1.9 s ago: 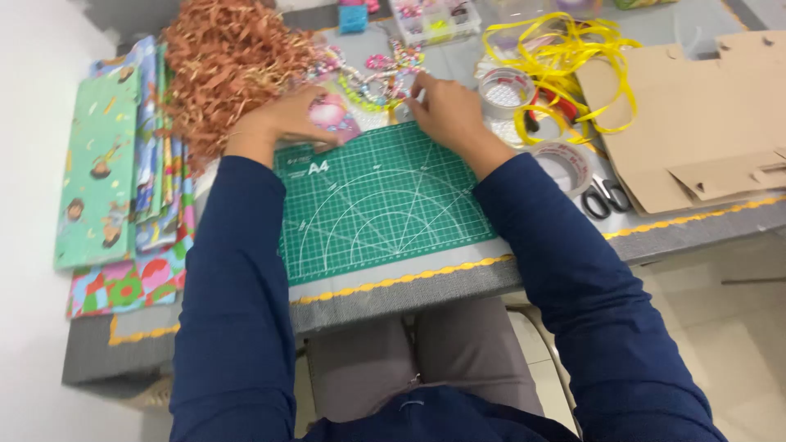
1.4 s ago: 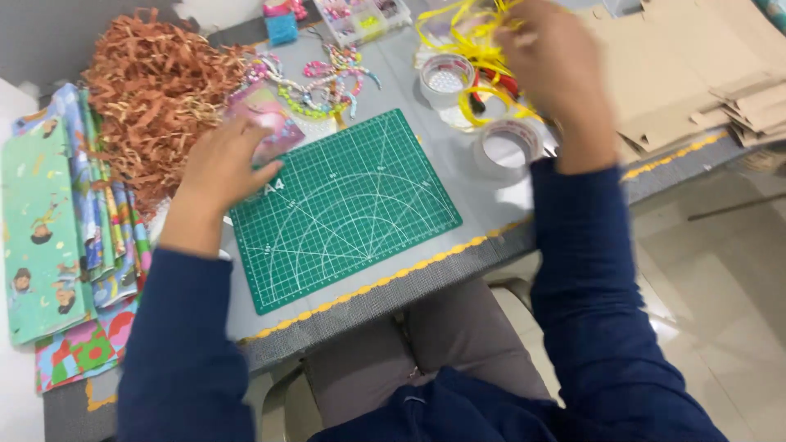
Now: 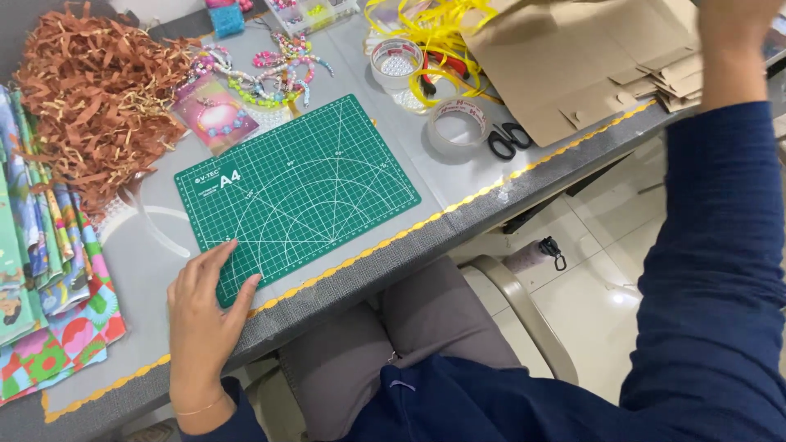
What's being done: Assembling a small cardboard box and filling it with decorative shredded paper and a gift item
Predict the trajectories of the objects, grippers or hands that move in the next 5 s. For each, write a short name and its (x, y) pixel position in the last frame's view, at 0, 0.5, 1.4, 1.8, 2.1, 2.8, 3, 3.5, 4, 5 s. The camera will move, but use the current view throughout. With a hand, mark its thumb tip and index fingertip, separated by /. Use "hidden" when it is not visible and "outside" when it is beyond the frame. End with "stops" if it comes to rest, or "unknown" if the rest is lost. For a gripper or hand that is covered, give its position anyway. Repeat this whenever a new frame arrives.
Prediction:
brown die-cut cardboard box blank: (556, 69) (453, 97) (247, 250) (256, 252) (274, 236) (291, 226) (288, 228) (257, 221) (257, 219) (280, 214)
left hand: (257, 279)/(236, 243) (247, 270)/(214, 237) (308, 360)/(317, 348) (314, 337)/(311, 335) (266, 329)/(246, 323) (292, 330)/(247, 314) (287, 333)/(284, 338) (274, 318)/(268, 326) (296, 288)/(294, 265) (310, 306)/(280, 266)

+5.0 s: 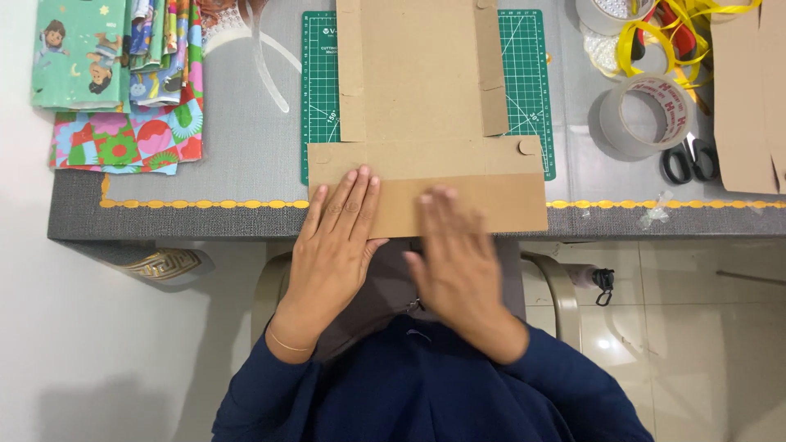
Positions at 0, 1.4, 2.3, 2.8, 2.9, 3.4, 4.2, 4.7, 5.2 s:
brown die-cut cardboard box blank: (424, 129) (436, 129) (432, 124) (424, 123) (424, 123) (427, 125) (393, 141) stops
left hand: (386, 236)/(378, 180) (328, 171)/(314, 165) (338, 157)/(313, 140) (337, 155)/(310, 135) (337, 154)/(309, 135) (340, 157)/(310, 138) (359, 74)/outside (393, 193)/(394, 143) (393, 195)/(395, 146)
right hand: (407, 250)/(424, 197) (549, 170)/(578, 143) (370, 156)/(358, 116) (485, 193)/(490, 152) (483, 206)/(500, 166) (365, 233)/(359, 197) (399, 263)/(402, 214) (457, 220)/(467, 171) (437, 119)/(438, 88)

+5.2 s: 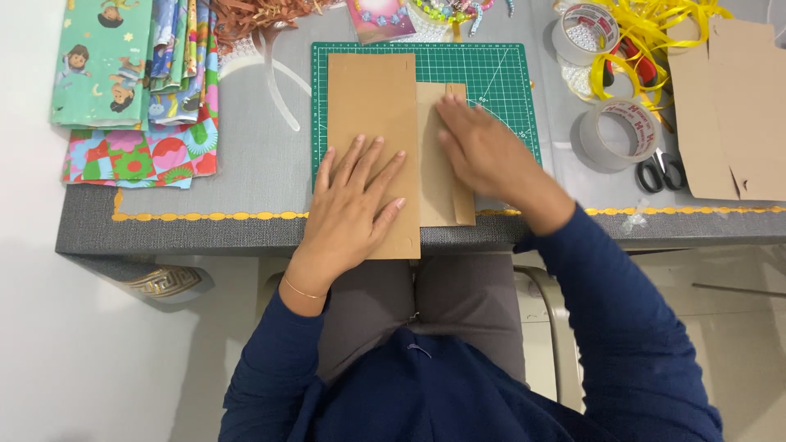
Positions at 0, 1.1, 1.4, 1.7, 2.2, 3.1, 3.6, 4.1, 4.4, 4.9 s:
brown die-cut cardboard box blank: (397, 153) (395, 150) (398, 147) (397, 150) (394, 157) (408, 185) (401, 180) stops
left hand: (403, 202)/(403, 158) (376, 241)/(395, 187) (348, 223)/(360, 179) (327, 268)/(327, 223) (333, 250)/(309, 212) (394, 210)/(385, 144) (400, 208)/(407, 174) (399, 209)/(405, 174) (398, 207)/(392, 154) (372, 206)/(354, 143)
right hand: (441, 134)/(439, 108) (443, 246)/(448, 211) (464, 228)/(457, 208) (469, 227)/(457, 211) (521, 206)/(529, 186) (458, 211)/(435, 195) (431, 232)/(432, 173) (409, 146)/(413, 96) (451, 241)/(460, 169) (477, 210)/(472, 172)

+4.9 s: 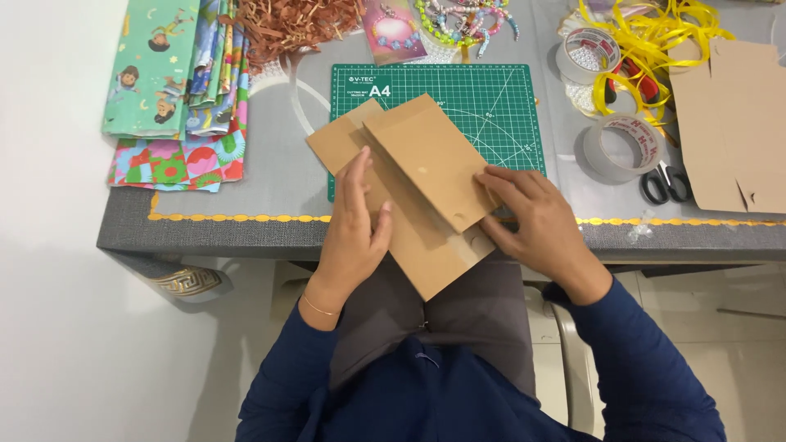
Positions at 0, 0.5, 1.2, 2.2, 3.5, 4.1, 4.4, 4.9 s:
brown die-cut cardboard box blank: (411, 187) (424, 116) (421, 104) (429, 136) (429, 135) (413, 154) (423, 150) (421, 151)
left hand: (384, 207)/(369, 148) (400, 209)/(397, 152) (401, 193)/(407, 196) (413, 243)/(421, 231) (397, 245)/(412, 217) (458, 270)/(469, 247) (426, 251)/(448, 234) (437, 242)/(445, 243)
right hand: (484, 214)/(479, 178) (503, 57)/(498, 63) (526, 191)/(504, 132) (492, 237)/(479, 211) (467, 237)/(463, 224) (543, 193)/(531, 191) (580, 223)/(576, 183) (518, 233)/(519, 232)

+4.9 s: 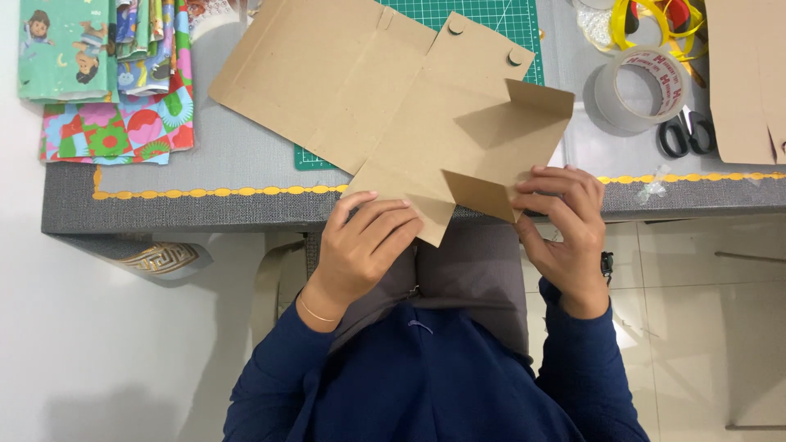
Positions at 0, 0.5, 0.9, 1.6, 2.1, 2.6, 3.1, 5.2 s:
brown die-cut cardboard box blank: (395, 110) (389, 115) (387, 114) (388, 113) (386, 113) (385, 112) (385, 112) (456, 88)
left hand: (417, 220)/(426, 220) (449, 231)/(457, 233) (451, 230)/(454, 233) (454, 227)/(455, 235) (454, 221)/(453, 234) (454, 218)/(454, 230) (449, 214)/(456, 217) unknown
right hand: (511, 204)/(512, 203) (473, 211)/(478, 206) (472, 212)/(469, 209) (472, 213)/(470, 211) (473, 212)/(472, 213) (473, 211)/(473, 211) (460, 226)/(473, 213) (447, 226)/(425, 215)

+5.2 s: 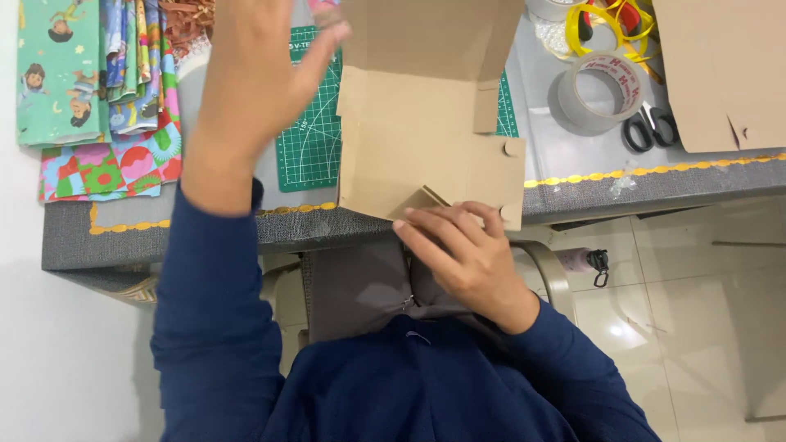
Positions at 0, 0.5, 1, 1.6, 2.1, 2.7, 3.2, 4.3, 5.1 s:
brown die-cut cardboard box blank: (418, 104) (407, 130) (396, 129) (383, 133) (385, 134) (385, 133) (386, 132) (376, 127) (382, 139)
right hand: (421, 233)/(401, 224) (542, 195)/(506, 181) (456, 222)/(449, 228) (388, 241)/(391, 248) (383, 238)/(385, 245) (383, 239)/(385, 248) (384, 241)/(385, 248) (386, 231)/(394, 203) (435, 183)/(425, 188)

